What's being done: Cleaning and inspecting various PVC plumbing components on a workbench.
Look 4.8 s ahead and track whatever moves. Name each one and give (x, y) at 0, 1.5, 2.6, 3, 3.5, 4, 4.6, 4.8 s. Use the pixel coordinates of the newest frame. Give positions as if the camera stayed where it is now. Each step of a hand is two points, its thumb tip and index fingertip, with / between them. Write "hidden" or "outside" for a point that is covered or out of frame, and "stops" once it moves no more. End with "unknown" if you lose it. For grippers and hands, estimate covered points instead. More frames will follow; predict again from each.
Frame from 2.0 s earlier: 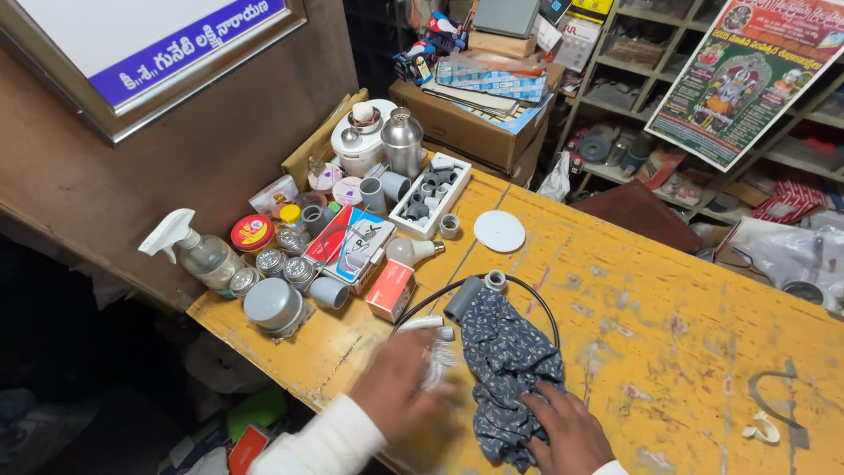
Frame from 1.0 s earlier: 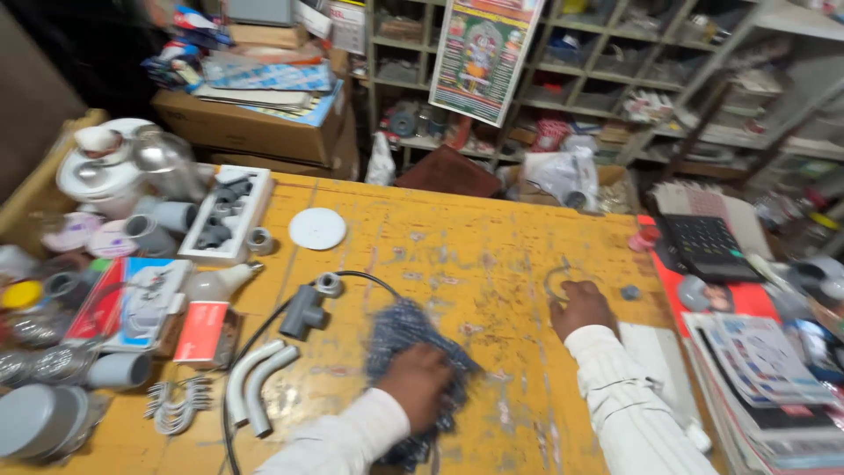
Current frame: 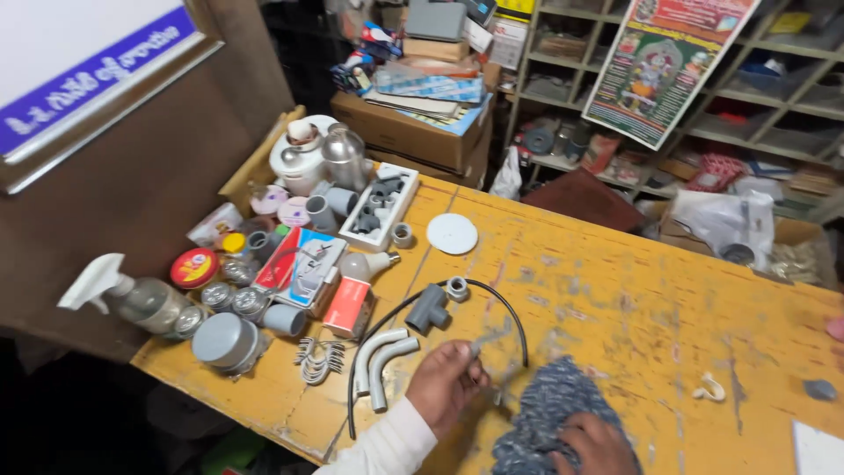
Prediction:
dark blue patterned cloth: (561, 416) (573, 413) (570, 413) (570, 417) (569, 410) (575, 413) (585, 426) (560, 426)
grey metal U-shaped pipe clamp: (483, 346) (311, 252) hidden hidden hidden (294, 248) stops
left hand: (462, 348)/(471, 353) (297, 256)/(301, 250) (282, 251)/(286, 246) (293, 244)/(286, 231) (330, 263)/(319, 263) (276, 232)/(267, 228) (296, 221)/(287, 221) (407, 316)/(409, 295)
right hand: (554, 457)/(557, 435) (568, 453)/(575, 438) (566, 452)/(573, 437) (566, 455)/(574, 437) (568, 444)/(571, 429) (573, 444)/(573, 432) (575, 461)/(584, 443) (551, 459)/(562, 437)

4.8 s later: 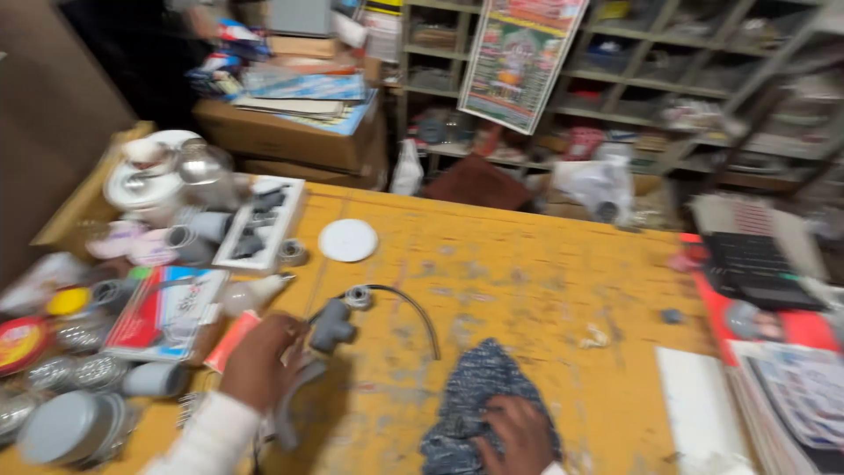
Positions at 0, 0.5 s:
left hand: (304, 341)/(303, 317) (428, 454)/(441, 437)
right hand: (481, 439)/(487, 414) (590, 347)/(586, 333)

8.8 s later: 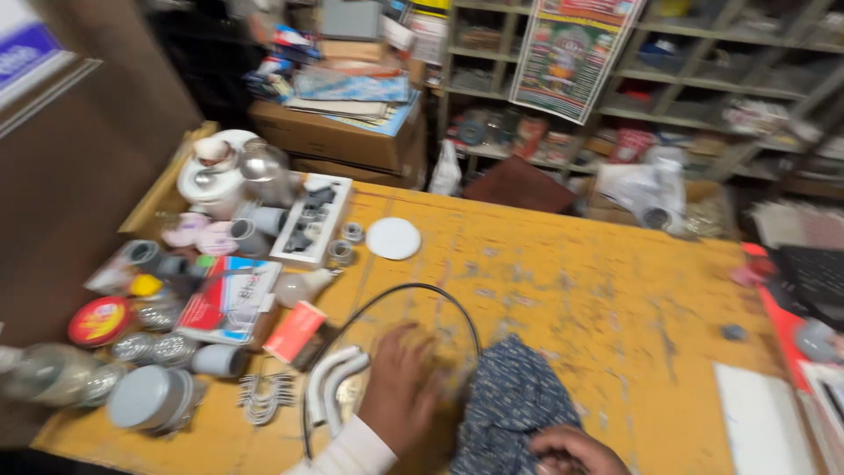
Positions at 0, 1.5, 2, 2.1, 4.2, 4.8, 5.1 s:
dark blue patterned cloth: (514, 402) (516, 411) (510, 437) (518, 444) (484, 411) (477, 425) (478, 437)
small grey PVC end cap: (733, 332) (497, 421) (441, 432) (461, 434) hidden hidden hidden
left hand: (426, 376)/(413, 332) (499, 443)/(500, 403) (418, 413)/(435, 414) (436, 409)/(454, 413) (373, 292)/(358, 270) (460, 460)/(476, 430) (464, 464)/(478, 432)
right hand: (546, 469)/(539, 450) (518, 415)/(501, 399) (562, 442)/(563, 436) (571, 436)/(559, 422) (530, 427)/(538, 420) (575, 436)/(579, 428) outside

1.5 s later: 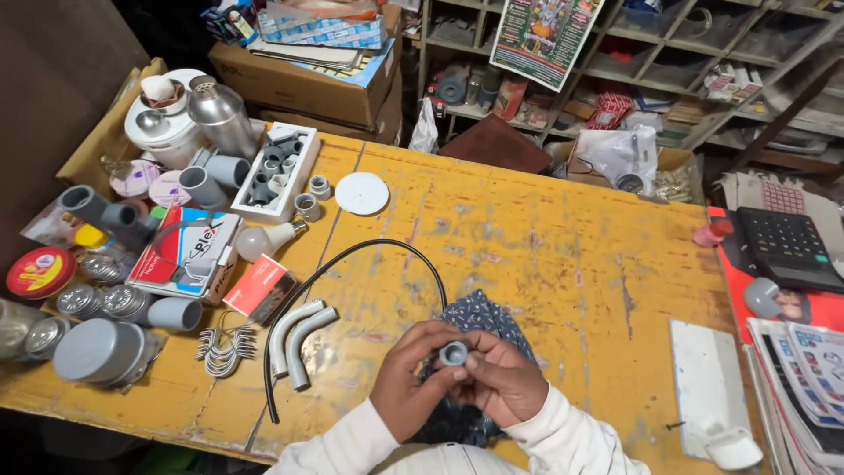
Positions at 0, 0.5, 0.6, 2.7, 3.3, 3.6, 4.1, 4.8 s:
dark blue patterned cloth: (477, 350) (472, 376) (478, 380) (454, 360) (442, 367) (441, 376) (447, 397) (431, 402)
small grey PVC end cap: (454, 354) (399, 365) (418, 367) hidden hidden hidden hidden hidden
round white PVC junction box: (733, 449) (733, 449) (733, 449) (733, 449) (733, 449) (695, 432) (411, 387) hidden
left hand: (458, 377)/(460, 341) (381, 354)/(399, 355) (399, 349)/(417, 353) (338, 239)/(322, 217) (426, 400)/(441, 372) (428, 402)/(442, 373) (406, 339)/(441, 331) (429, 340)/(449, 307)
right hand: (479, 353)/(463, 340) (521, 379)/(522, 374) (527, 371)/(518, 359) (497, 374)/(505, 367) (534, 375)/(538, 367) (687, 455)/(708, 426) (518, 339)/(526, 313) (406, 379)/(412, 314)

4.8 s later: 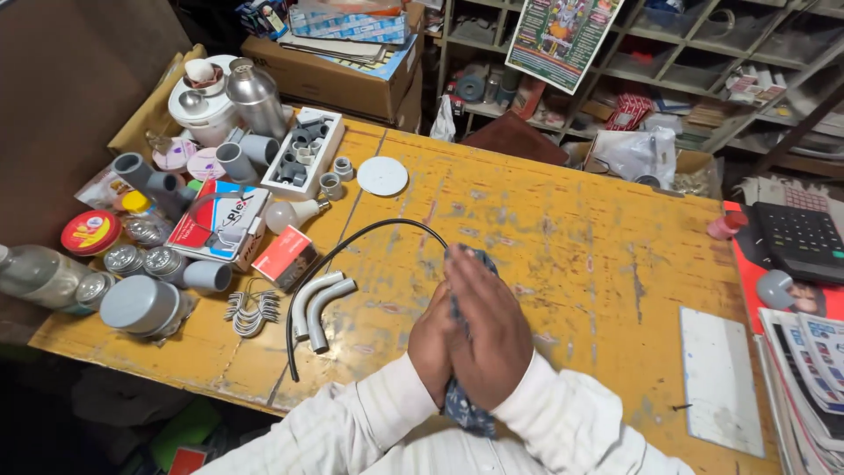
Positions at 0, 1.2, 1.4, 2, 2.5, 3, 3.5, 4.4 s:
dark blue patterned cloth: (468, 336) (520, 332) (518, 330) (532, 335) (567, 337) (539, 359) (509, 352) (467, 339)
round white PVC junction box: hidden (437, 344) (445, 346) (441, 340) (442, 346) (437, 365) (455, 333) hidden
left hand: (462, 295)/(480, 269) (402, 312)/(429, 310) (408, 314)/(438, 313) (427, 328)/(439, 314) (418, 326)/(437, 317) (414, 360)/(440, 333) (415, 304)/(464, 314) (479, 339)/(486, 304)
right hand: (443, 321)/(450, 264) (545, 355)/(550, 338) (547, 350)/(552, 338) (602, 326)/(600, 334) (654, 314)/(625, 314) (592, 351)/(577, 321) (526, 394)/(517, 354) (487, 381)/(487, 315)

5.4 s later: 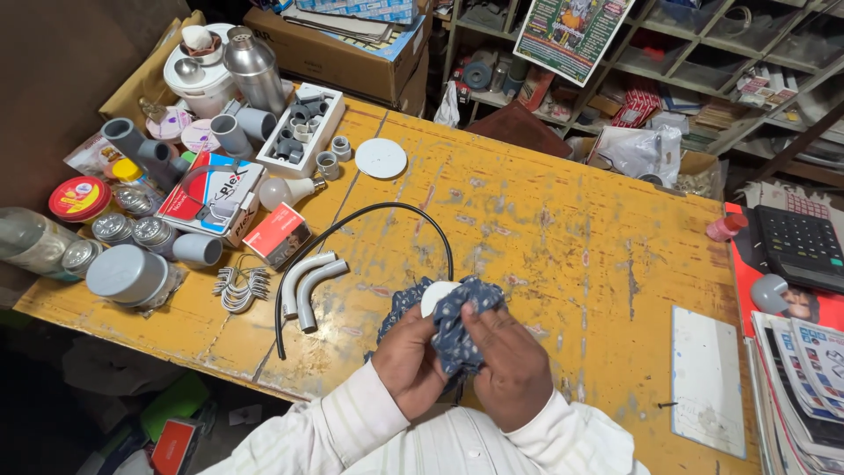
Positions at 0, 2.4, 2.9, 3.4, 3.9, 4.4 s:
round white PVC junction box: (439, 298) (250, 104) (228, 103) (214, 107) stops
left hand: (448, 308)/(460, 293) (249, 126)/(234, 102) (229, 110)/(213, 94) (340, 211)/(338, 179) (427, 337)/(425, 326) (433, 345)/(434, 327)

